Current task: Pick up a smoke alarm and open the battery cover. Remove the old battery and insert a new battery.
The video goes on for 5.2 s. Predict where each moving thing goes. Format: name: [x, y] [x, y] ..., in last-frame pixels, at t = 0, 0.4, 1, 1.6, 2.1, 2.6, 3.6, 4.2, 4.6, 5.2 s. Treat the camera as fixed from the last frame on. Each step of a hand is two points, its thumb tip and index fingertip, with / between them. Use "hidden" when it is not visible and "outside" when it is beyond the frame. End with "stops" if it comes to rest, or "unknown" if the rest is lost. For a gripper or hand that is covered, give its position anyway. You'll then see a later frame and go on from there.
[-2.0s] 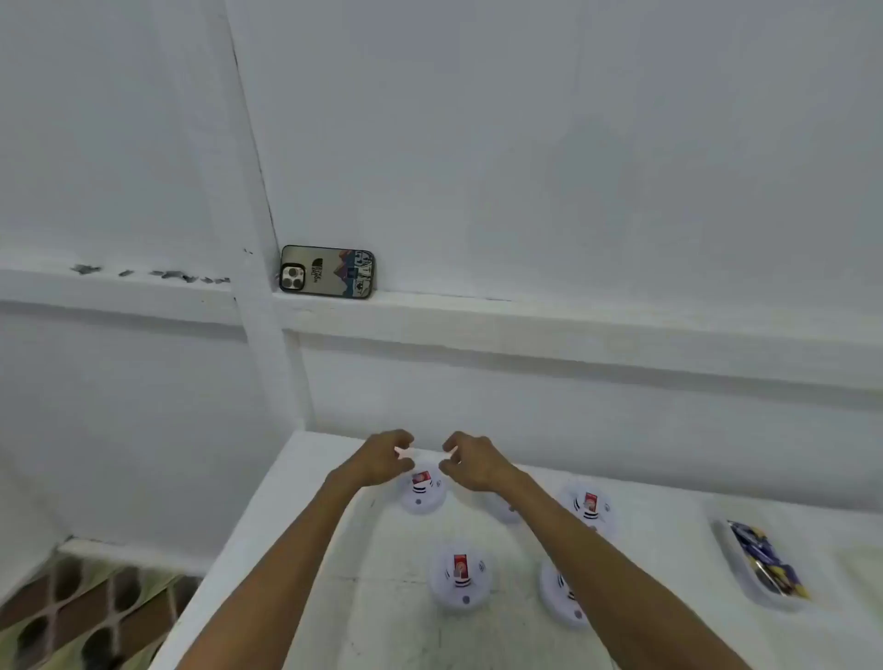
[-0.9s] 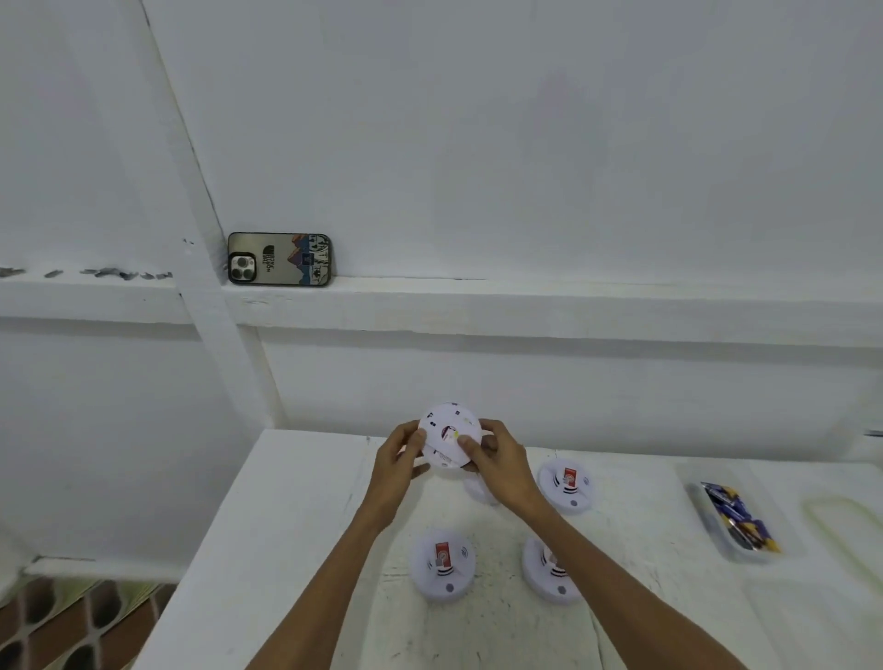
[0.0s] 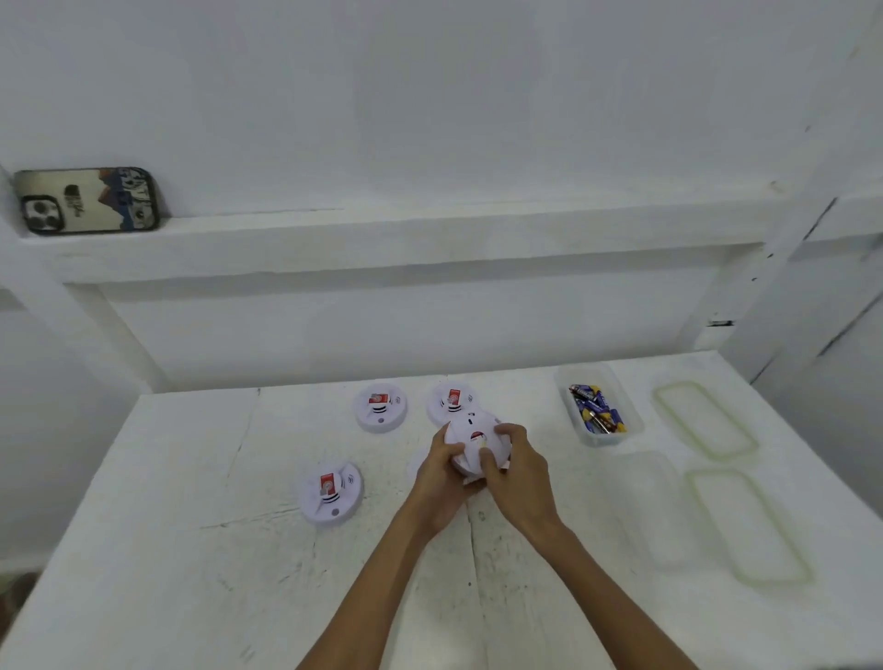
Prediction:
white round smoke alarm: [477, 443] [510, 494] [509, 501] [507, 498] [505, 497] [506, 500] [505, 496] [506, 500] [519, 495] [531, 497]
white battery cover plate: [477, 441] [518, 488] [520, 485] [516, 482] [515, 481] [523, 481] [566, 485] [581, 486] stops
red battery: hidden hidden hidden hidden hidden hidden [502, 486] [503, 490] [516, 485] [544, 479]
black battery: hidden hidden hidden hidden hidden hidden [497, 476] [500, 481] [516, 475] [526, 475]
left hand: [466, 445]/[469, 421] [505, 502]/[496, 470] [499, 489]/[499, 473] [483, 499]/[490, 476] [488, 493]/[488, 473] [487, 501]/[492, 477] [507, 516]/[493, 474] [509, 520]/[498, 476] [513, 507]/[506, 466] [527, 506]/[519, 467]
right hand: [484, 449]/[499, 428] [491, 510]/[526, 479] [496, 516]/[526, 482] [493, 512]/[526, 471] [493, 510]/[525, 481] [499, 509]/[534, 485] [553, 505]/[574, 486] [526, 496]/[523, 484] [533, 480]/[537, 482] [539, 482]/[557, 476]

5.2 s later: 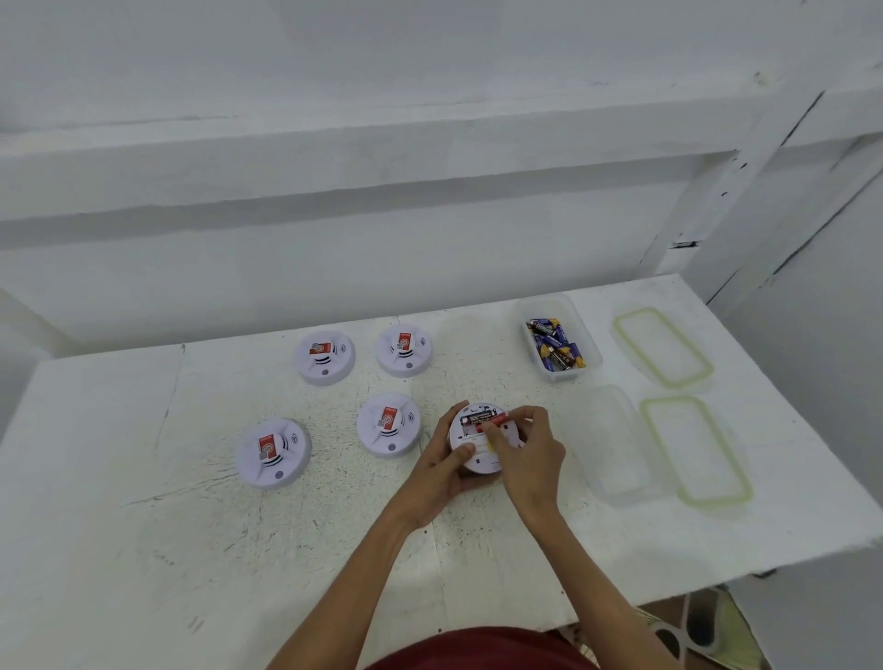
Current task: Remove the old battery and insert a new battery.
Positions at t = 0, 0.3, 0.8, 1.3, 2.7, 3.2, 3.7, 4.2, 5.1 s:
red battery: [494, 421] [499, 418] [597, 412] [576, 428] stops
black battery: [477, 416] [475, 416] [476, 417] [478, 418] hidden [472, 419] [563, 381] [587, 425] hidden
right hand: [489, 424]/[508, 415] [498, 418]/[505, 410] [582, 411]/[589, 405] [604, 420]/[586, 410] [464, 419]/[479, 404] [474, 424]/[467, 408] [560, 388]/[558, 374] [590, 430]/[589, 421] [561, 349]/[553, 341]

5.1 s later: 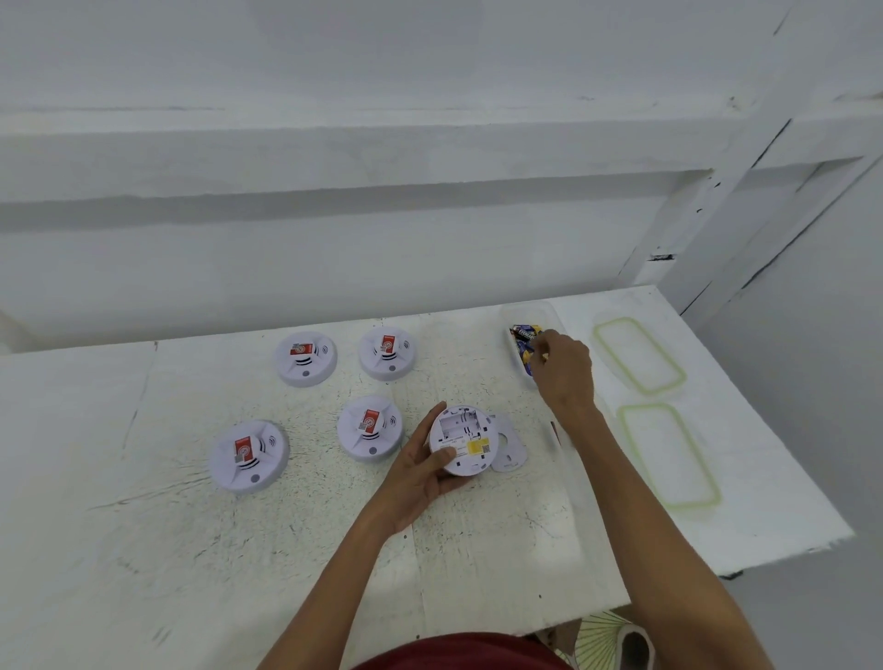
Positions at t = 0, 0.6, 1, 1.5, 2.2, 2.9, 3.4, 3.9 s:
blue and yellow battery: hidden [525, 343] [519, 347] [464, 414] [456, 428] [446, 425] [454, 426] [454, 424]
right hand: [544, 356]/[537, 348] [537, 354]/[531, 348] [535, 345]/[533, 334] [480, 405]/[484, 401] [475, 427]/[476, 414] [449, 442]/[452, 420] [536, 362]/[530, 354] [535, 366]/[526, 354]

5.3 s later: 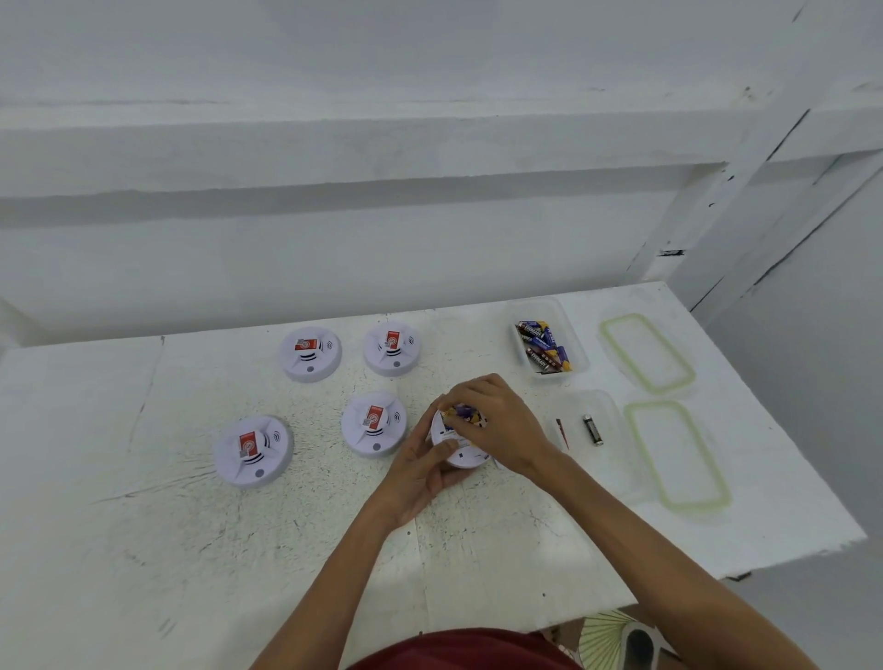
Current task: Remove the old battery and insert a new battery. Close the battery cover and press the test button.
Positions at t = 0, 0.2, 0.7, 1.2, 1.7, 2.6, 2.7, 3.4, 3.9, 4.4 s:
white battery cover plate: [508, 446] [508, 446] [508, 446] [508, 446] [503, 435] [457, 423] [455, 424] stops
blue and yellow battery: [465, 412] [464, 411] [464, 411] [451, 409] [447, 406] hidden hidden hidden hidden hidden
left hand: [457, 445]/[452, 406] [457, 444]/[451, 403] [459, 447]/[450, 404] [454, 444]/[442, 401] [451, 445]/[438, 400] [442, 422]/[437, 402] [448, 428]/[438, 401] stops
right hand: [448, 417]/[443, 403] [440, 414]/[452, 375] [445, 410]/[454, 400] [507, 409]/[500, 394] [490, 449]/[515, 419] [445, 442]/[466, 407] [445, 440]/[468, 403] [451, 466]/[481, 418] [454, 467]/[481, 425] [487, 428]/[488, 411]

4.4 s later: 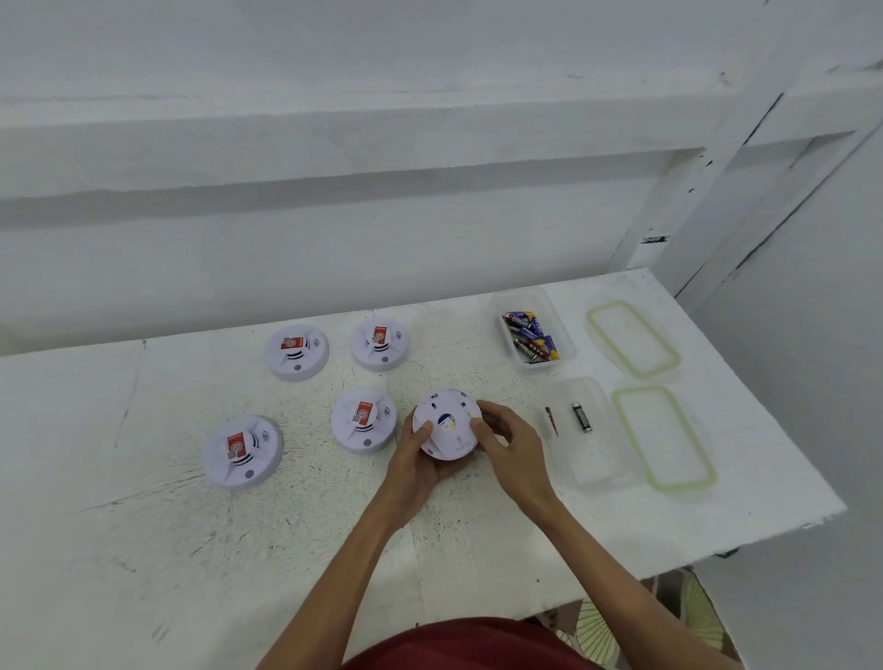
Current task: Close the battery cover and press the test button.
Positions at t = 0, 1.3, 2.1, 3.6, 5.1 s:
left hand: [439, 417]/[439, 406] [458, 453]/[435, 404] [462, 445]/[431, 398] [463, 447]/[436, 400] [426, 426]/[430, 404]
right hand: [477, 419]/[477, 402] [479, 429]/[480, 410] [468, 436]/[470, 416] [480, 416]/[464, 418] [478, 418]/[464, 420]

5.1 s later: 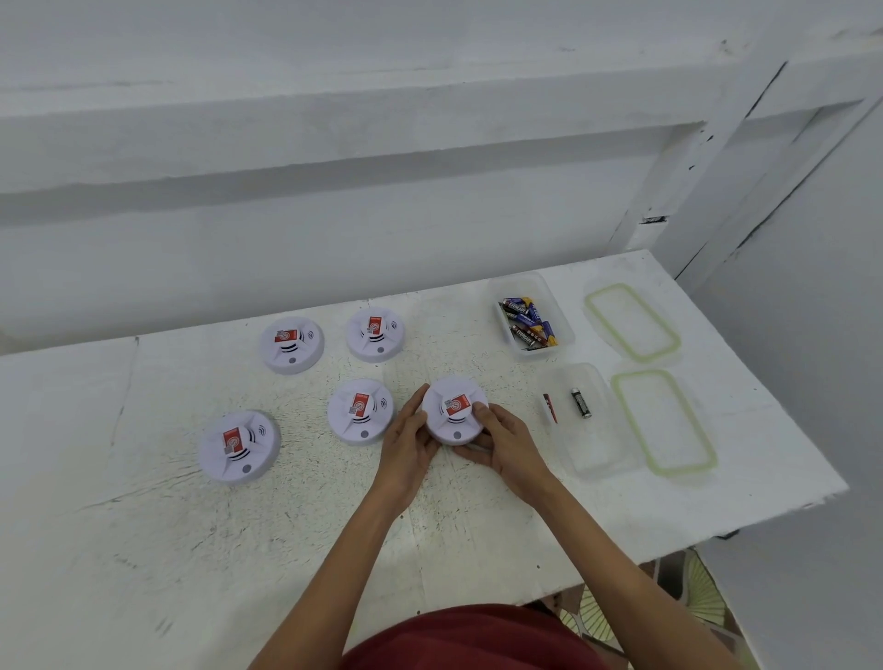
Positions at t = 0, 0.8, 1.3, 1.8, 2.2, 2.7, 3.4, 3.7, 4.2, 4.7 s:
white round smoke alarm: [454, 410] [455, 410] [455, 411] [455, 411] [455, 411] [455, 410] [451, 403] [370, 378] [206, 368] [164, 375]
left hand: [424, 416]/[427, 394] [425, 415]/[428, 393] [424, 415]/[428, 392] [424, 415]/[428, 392] [424, 414]/[428, 391] [425, 415]/[428, 391] [429, 409]/[428, 382] [346, 381]/[347, 353] [184, 388]/[183, 359] [184, 404]/[165, 380]
right hand: [475, 407]/[461, 409] [476, 407]/[463, 408] [476, 407]/[462, 409] [475, 406]/[462, 410] [476, 406]/[462, 408] [476, 407]/[462, 409] [471, 402]/[458, 403] [391, 372]/[401, 360] [227, 365]/[241, 356] [184, 397]/[197, 381]

